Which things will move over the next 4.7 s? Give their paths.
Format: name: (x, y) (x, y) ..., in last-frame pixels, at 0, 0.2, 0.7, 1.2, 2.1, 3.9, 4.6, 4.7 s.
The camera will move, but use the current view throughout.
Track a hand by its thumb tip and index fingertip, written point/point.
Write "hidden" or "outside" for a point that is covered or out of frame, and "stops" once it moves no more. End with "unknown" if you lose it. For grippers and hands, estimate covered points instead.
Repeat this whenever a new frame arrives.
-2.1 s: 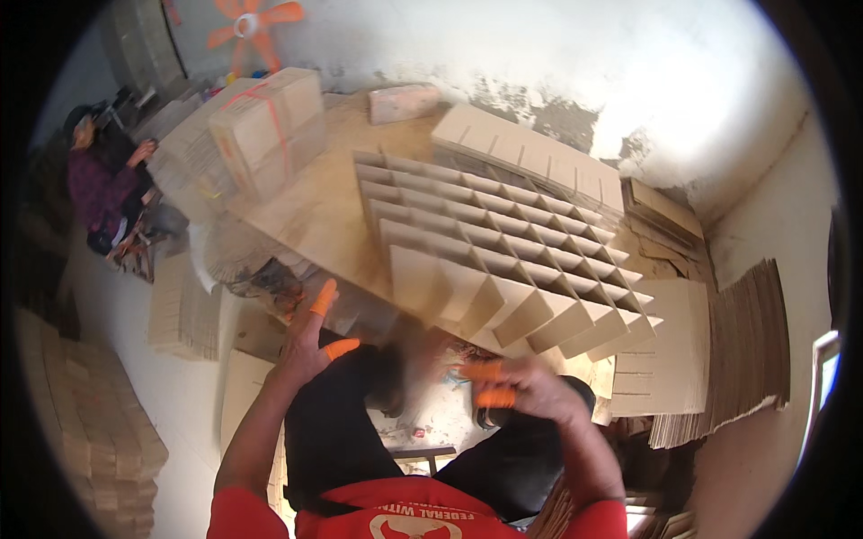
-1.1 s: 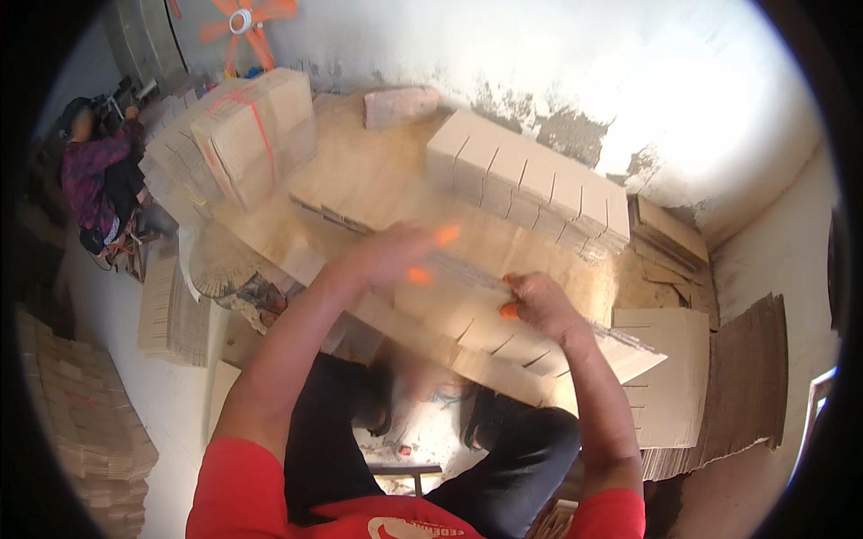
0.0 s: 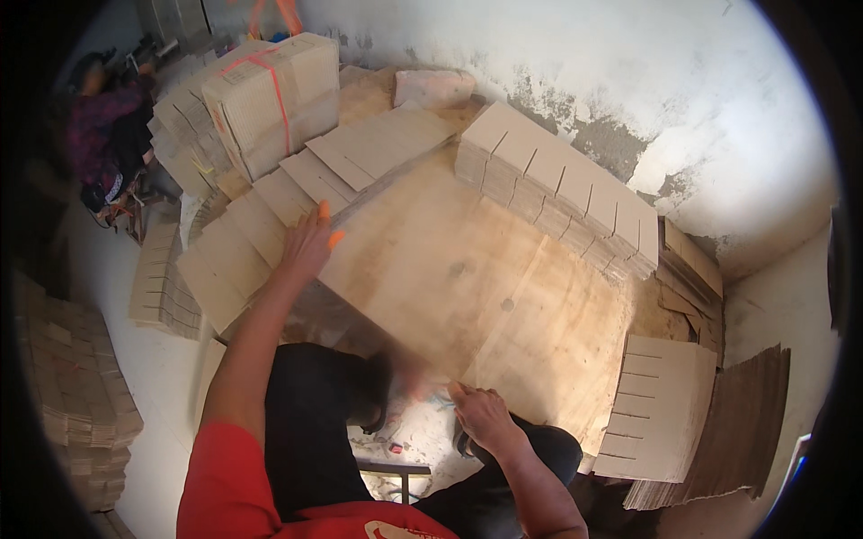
bundle of long slotted cardboard sheets: hidden hidden (229, 423) (229, 423) (229, 423) (225, 423) (192, 426) (192, 423)
left hand: (336, 235)/(324, 202) (302, 309)/(292, 282) (288, 450)/(295, 453) (291, 464)/(279, 453) (272, 438)/(233, 418) (252, 429)/(249, 417) (202, 431)/(183, 405) (206, 432)/(184, 403)
right hand: (462, 408)/(456, 393) (455, 416)/(452, 397) (470, 420)/(458, 392) (558, 390)/(561, 369) (552, 400)/(558, 384) (554, 394)/(557, 376) (536, 395)/(538, 376) (539, 398)/(542, 379)

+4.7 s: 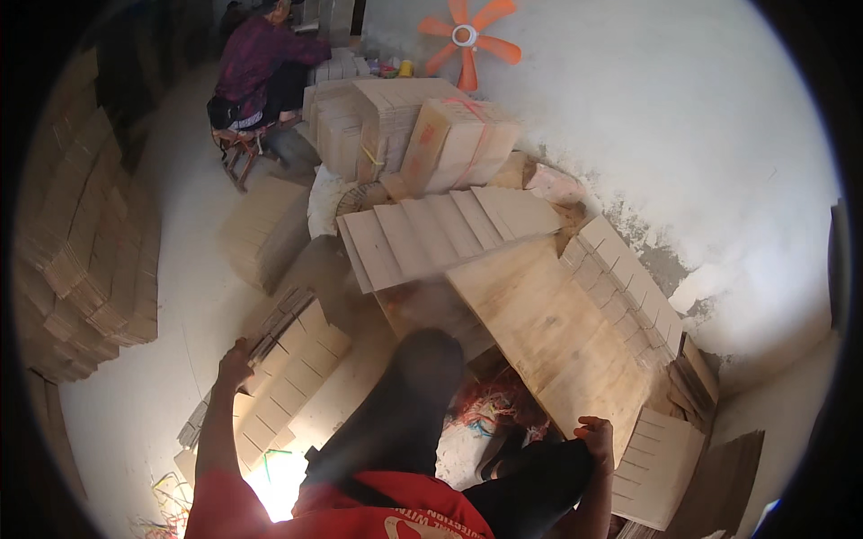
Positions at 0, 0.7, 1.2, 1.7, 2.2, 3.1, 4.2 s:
bundle of long slotted cardboard sheets: (251, 360) (239, 350) (232, 342) (240, 361) (241, 369) (253, 365) (262, 362)
left hand: (249, 376)/(241, 340) (234, 362)/(225, 327) (243, 366)/(216, 321) (247, 376)/(228, 339) (259, 378)/(235, 340) (257, 385)/(225, 344) (260, 396)/(243, 378)
right hand: (576, 434)/(580, 421) (575, 433)/(575, 421) (577, 433)/(578, 420) (574, 435)/(575, 421) (590, 420)/(599, 406) (573, 429)/(569, 423) (611, 395)/(627, 389)

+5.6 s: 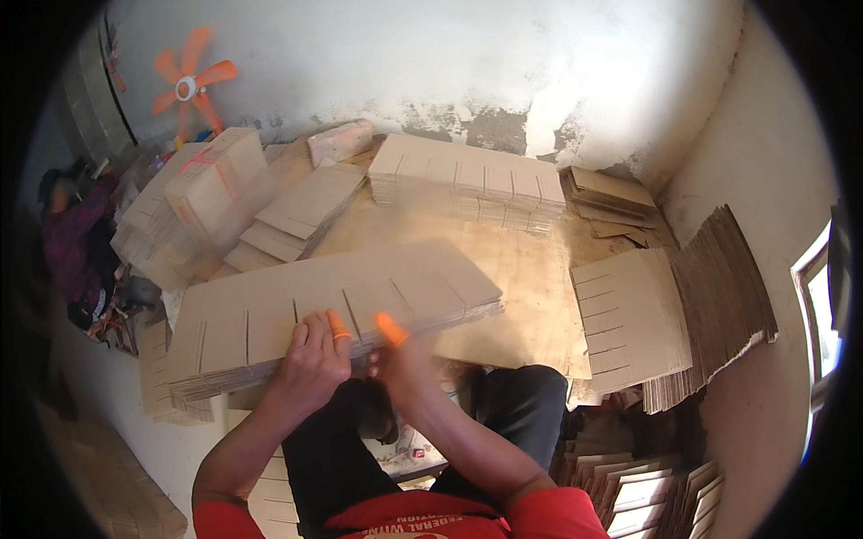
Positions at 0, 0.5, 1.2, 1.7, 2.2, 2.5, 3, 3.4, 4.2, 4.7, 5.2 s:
bundle of long slotted cardboard sheets: (330, 317) (453, 163) (472, 163) stops
short slotted cardboard sheet: (631, 318) (631, 318) (631, 318) (631, 318) (636, 315) (659, 276) (502, 325) (616, 184) (372, 273) (412, 255) (433, 243)
left hand: (330, 347)/(329, 315) (418, 286)/(421, 246) (321, 404)/(297, 368) (315, 397)/(294, 363) (326, 394)/(303, 360) (321, 395)/(298, 362) (316, 399)/(290, 367) (314, 402)/(287, 372) (307, 345)/(319, 331) (347, 308)/(357, 298) (354, 306)/(376, 292)
right hand: (381, 315)/(384, 325) (493, 178)/(486, 177) (470, 287)/(464, 292) (633, 335)/(654, 304) (660, 334)/(671, 324) (684, 305)/(690, 292) (540, 329)/(540, 314) (613, 247)/(607, 207) (442, 291)/(437, 243) (484, 264)/(479, 236) (506, 255)/(503, 221)

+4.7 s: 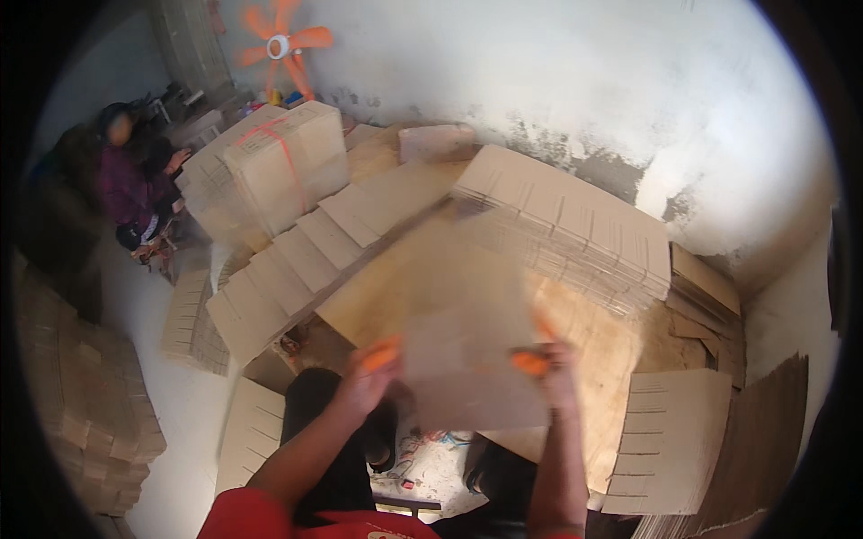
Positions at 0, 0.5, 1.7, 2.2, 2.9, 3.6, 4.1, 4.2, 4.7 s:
short slotted cardboard sheet: (469, 317) (499, 319) (712, 314) (690, 335) (696, 337) (713, 335) (712, 322) (712, 319) (718, 314)
long slotted cardboard sheet: (566, 208) (566, 208) (566, 208) (567, 213) (571, 215) (552, 228) (531, 234) (529, 235) (535, 255)
left hand: (380, 346)/(396, 336) (385, 354)/(417, 340) (508, 242)/(506, 230) (575, 274)/(579, 233) (615, 255)/(612, 255) (620, 262)/(623, 257) (600, 273)/(597, 271) (597, 273)/(595, 270) (595, 303)/(596, 299)
right hand: (545, 350)/(552, 314) (572, 357)/(584, 308) (690, 353)/(690, 361) (693, 369)/(693, 374) (701, 373)/(701, 375) (709, 370)/(707, 378) unknown

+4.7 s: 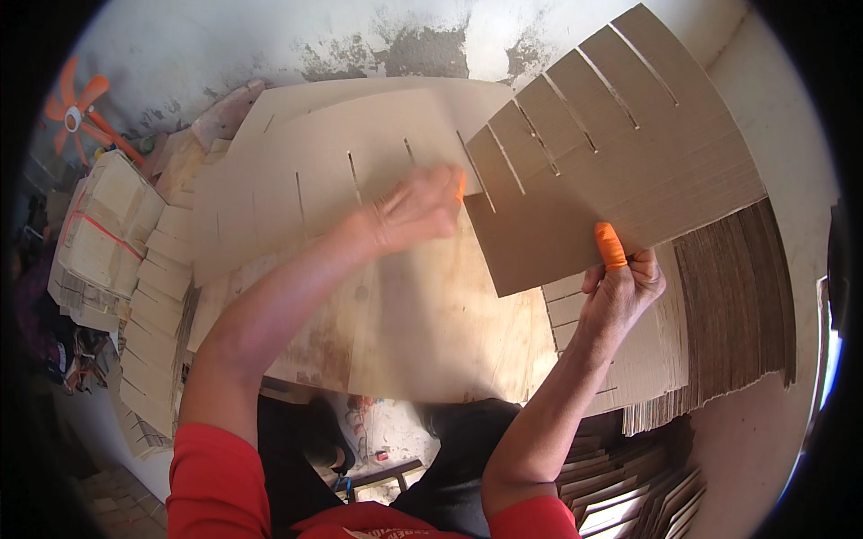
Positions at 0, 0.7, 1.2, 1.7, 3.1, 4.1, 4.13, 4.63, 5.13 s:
short slotted cardboard sheet: (614, 159) (609, 158) (583, 183) (588, 176) (551, 156) (513, 186) (511, 185) (519, 203) (520, 202)
long slotted cardboard sheet: (337, 182) (357, 243) (391, 277) (391, 270) (336, 325) (421, 337) (424, 336) (390, 353) (396, 339)
long slotted cardboard sheet: (351, 89) (351, 89) (373, 116) (373, 118) (289, 215) (314, 317) (315, 317) (308, 326) (326, 312)
left hand: (434, 202)/(431, 198) (440, 296)/(443, 290) (444, 156)/(444, 142) (439, 132)/(450, 124) (410, 218)/(415, 198) (258, 438)/(230, 407) (255, 440)/(226, 410) (257, 429)/(230, 401) (257, 424)/(231, 398)
right hand: (605, 225)/(608, 231) (586, 221)/(589, 236) (574, 229)/(575, 241) (579, 229)/(580, 236) (548, 227)/(548, 226) (513, 233)/(519, 240) (512, 233)/(519, 241) (530, 275)/(530, 268) (513, 265)/(530, 269)

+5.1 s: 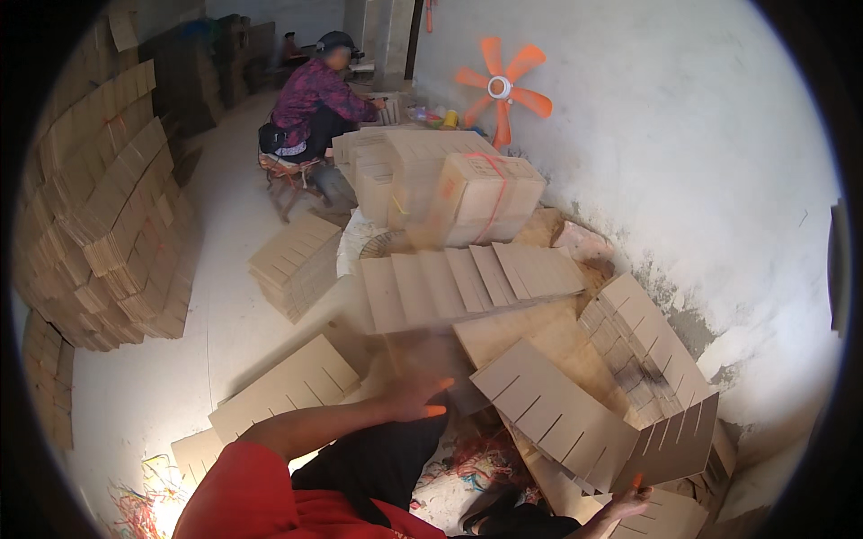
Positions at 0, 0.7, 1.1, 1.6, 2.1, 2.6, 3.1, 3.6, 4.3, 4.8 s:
long slotted cardboard sheet: (556, 410) (552, 409) (551, 408) (550, 409) (548, 409) (544, 395) (541, 402) stops
left hand: (442, 410)/(450, 380) (442, 411)/(450, 380) (440, 410)/(448, 380) (438, 409)/(447, 380) (437, 408)/(445, 379) (433, 410)/(442, 379) (433, 408)/(443, 378) (431, 408)/(441, 379) (350, 306)/(353, 294) (433, 435)/(442, 410)

